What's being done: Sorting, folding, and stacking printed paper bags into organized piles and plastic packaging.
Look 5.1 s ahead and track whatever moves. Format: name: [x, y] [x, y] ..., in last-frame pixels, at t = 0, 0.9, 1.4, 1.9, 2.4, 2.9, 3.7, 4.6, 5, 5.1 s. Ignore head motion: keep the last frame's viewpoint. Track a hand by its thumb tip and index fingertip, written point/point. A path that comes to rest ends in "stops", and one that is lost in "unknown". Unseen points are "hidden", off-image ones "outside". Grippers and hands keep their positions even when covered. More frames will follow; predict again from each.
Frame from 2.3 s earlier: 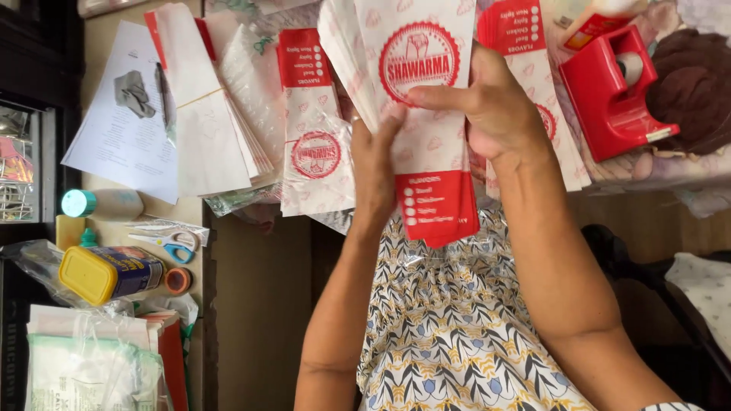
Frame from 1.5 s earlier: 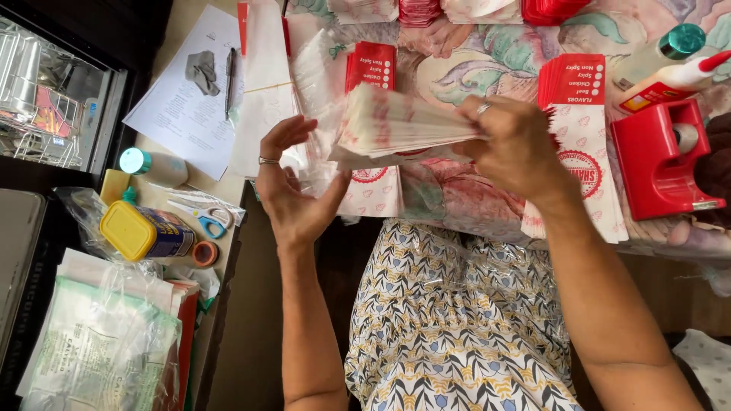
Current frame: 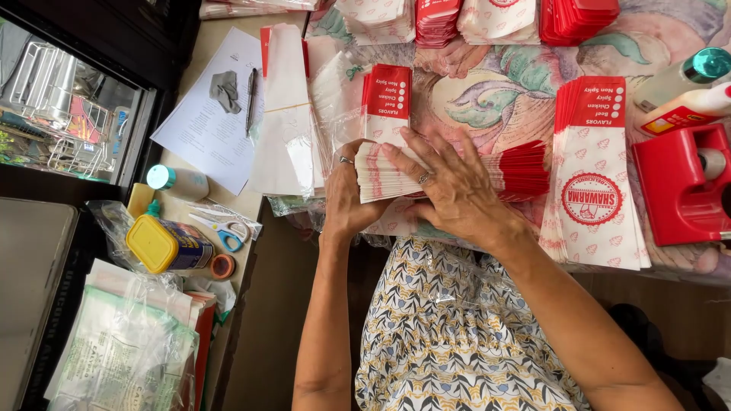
stack of red and white shawarma paper bags: [448, 171] [442, 163] [441, 164] [438, 165] [441, 164] [445, 167] [580, 148] [477, 210] [462, 206] [465, 205]
clear plastic packaging bag: [340, 126] [350, 132] [355, 113] [343, 122] [335, 148] [324, 146] [339, 141] [373, 132] [364, 107] [367, 109]
left hand: [402, 187]/[372, 140] [361, 144]/[360, 144] [359, 136]/[357, 141] [355, 137]/[354, 142] [335, 128]/[340, 133] [326, 132]/[326, 126] [422, 138]/[401, 111] [396, 194]/[440, 113] [388, 201]/[431, 120] [378, 198]/[435, 126]
right hand: [399, 211]/[390, 147] [439, 169]/[441, 154] [435, 171]/[436, 149] [434, 170]/[433, 146] [433, 172]/[432, 150] [438, 175]/[442, 165] [572, 157]/[605, 119] [478, 216]/[486, 176] [454, 219]/[472, 175] [449, 218]/[468, 173]

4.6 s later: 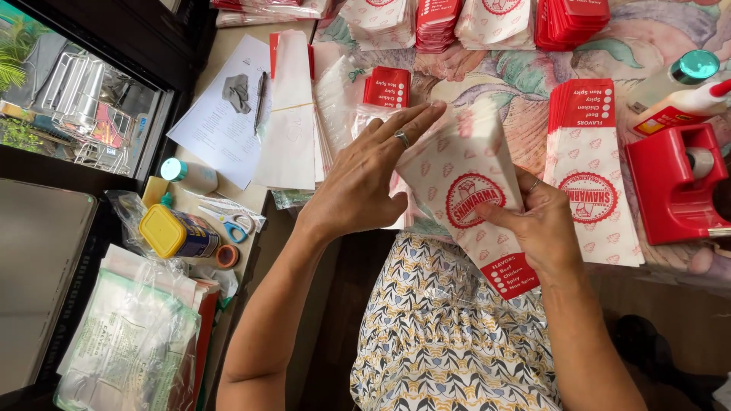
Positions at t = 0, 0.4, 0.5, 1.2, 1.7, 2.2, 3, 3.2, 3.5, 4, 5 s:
stack of red and white shawarma paper bags: [477, 205] [463, 201] [465, 200] [469, 192] [481, 191] [485, 185] [513, 150] [512, 146] [496, 144] [499, 134] [483, 140]
clear plastic packaging bag: [377, 126] [369, 101] [372, 103] [422, 120] [436, 123] [455, 152] [468, 174] [474, 167] [443, 136] [445, 130] [484, 109]
left hand: [398, 185]/[439, 106] [390, 191]/[430, 112] [380, 187]/[434, 118] [480, 224]/[481, 232] [422, 167]/[431, 159] [489, 159]/[432, 121] [489, 144]/[430, 44] [505, 147]/[429, 28] [528, 122]/outside [501, 146]/[469, 123] [478, 158]/[467, 154]
right hand: [478, 211]/[487, 172] [455, 213]/[472, 170] [451, 213]/[469, 168] [473, 199]/[481, 182] [480, 185]/[494, 167] [479, 181]/[498, 161] [504, 150]/[500, 153] [500, 154]/[497, 152] [487, 162]/[493, 149] [502, 152]/[526, 119] [512, 172]/[518, 157]

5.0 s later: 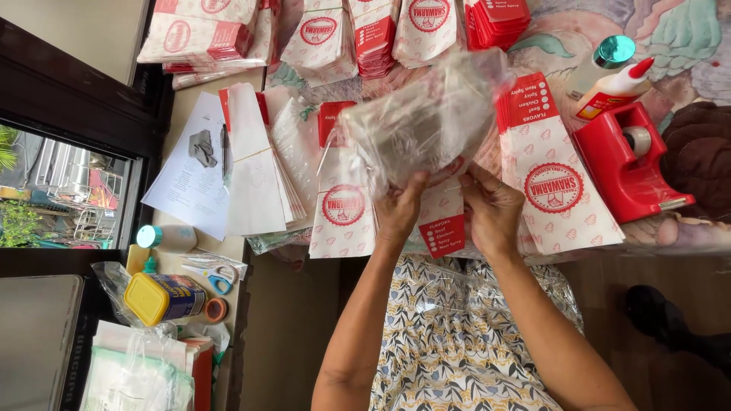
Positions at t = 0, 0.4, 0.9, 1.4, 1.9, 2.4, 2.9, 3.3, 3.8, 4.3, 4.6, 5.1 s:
stack of red and white shawarma paper bags: [428, 154] [414, 145] [436, 157] [420, 168] [420, 157] [417, 150] [438, 148] [396, 178] [384, 194] [388, 193] [388, 184] [387, 184]
clear plastic packaging bag: [423, 126] [404, 111] [439, 147] [427, 176] [429, 157] [425, 149] [444, 148] [397, 171] [382, 189] [388, 186] [388, 181] [389, 178]
left hand: [428, 172]/[418, 169] [423, 148]/[424, 158] [454, 197]/[473, 215] [398, 158]/[409, 155] [447, 182]/[453, 179] [493, 175]/[481, 176] [473, 189]/[464, 103] [343, 187]/[298, 116] [341, 193]/[312, 163] [332, 178]/[323, 177] [334, 166]/[326, 166] [332, 168]/[322, 159]
right hand: [461, 180]/[463, 164] [448, 187]/[454, 165] [469, 197]/[483, 166] [468, 211]/[474, 172] [454, 200]/[517, 161] [457, 225]/[516, 153] [478, 186]/[499, 172] [450, 198]/[475, 177] [482, 183]/[466, 143] [423, 215]/[455, 159] [440, 192]/[447, 175] [481, 157]/[475, 164]

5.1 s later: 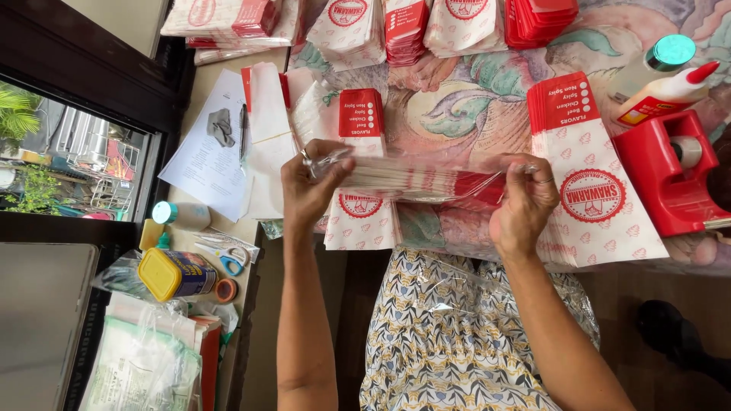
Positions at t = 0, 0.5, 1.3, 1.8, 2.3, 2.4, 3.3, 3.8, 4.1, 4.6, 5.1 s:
stack of red and white shawarma paper bags: [413, 183] [458, 189] [459, 177] stops
clear plastic packaging bag: [417, 177] [482, 175] [458, 170] stops
stack of red and white shawarma paper bags: [361, 160] [361, 160] [363, 168] [355, 163] [329, 158] [326, 155] [291, 139] [347, 154] [323, 165] [377, 158] [352, 136]
thin rubber band: [362, 179] [362, 179] [362, 179] [365, 182] [352, 193] [351, 194] [491, 144] [547, 152] stops
left hand: [356, 161]/[346, 151] [472, 98]/[446, 104] [357, 167]/[343, 162] [352, 180]/[342, 156] [336, 147]/[328, 133] [338, 143]/[327, 128] [305, 147]/[280, 137] [370, 168]/[350, 146] [359, 176]/[319, 145] [377, 167]/[353, 141] [381, 168]/[315, 115]
right hand: [514, 161]/[506, 167] [569, 213]/[560, 226] [379, 180]/[394, 171] [364, 183]/[384, 162] [365, 187]/[369, 186] [367, 185]/[366, 179] [487, 118]/[478, 121] [385, 172]/[403, 88] [339, 207]/[347, 103] [373, 181]/[382, 122] [339, 194]/[360, 70]

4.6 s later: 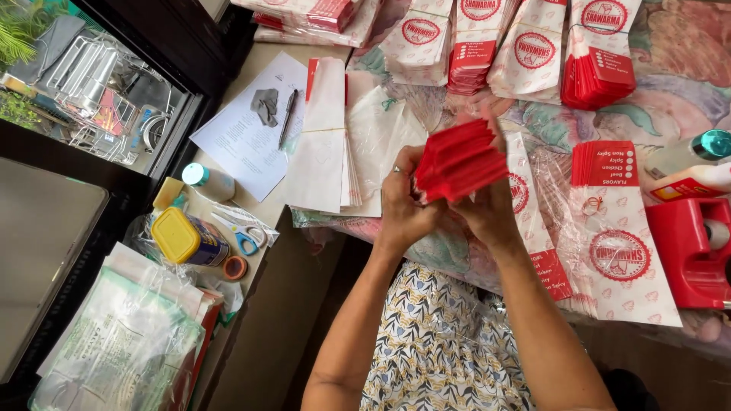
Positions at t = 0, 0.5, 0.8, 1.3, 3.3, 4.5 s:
clear plastic packaging bag: [545, 208] [545, 208] [545, 208] [545, 208] [583, 209] [581, 205]
stack of red and white shawarma paper bags: [459, 177] [453, 151] [449, 161] [452, 181] hidden [615, 341]
left hand: [453, 185]/[436, 155] [462, 187]/[413, 122] [455, 186]/[407, 126] [440, 198]/[431, 151] [623, 296]/[608, 237] [559, 241]/[617, 241]
right hand: [437, 197]/[460, 144] [436, 202]/[516, 93] [453, 199]/[511, 92] [436, 199]/[460, 144] unknown

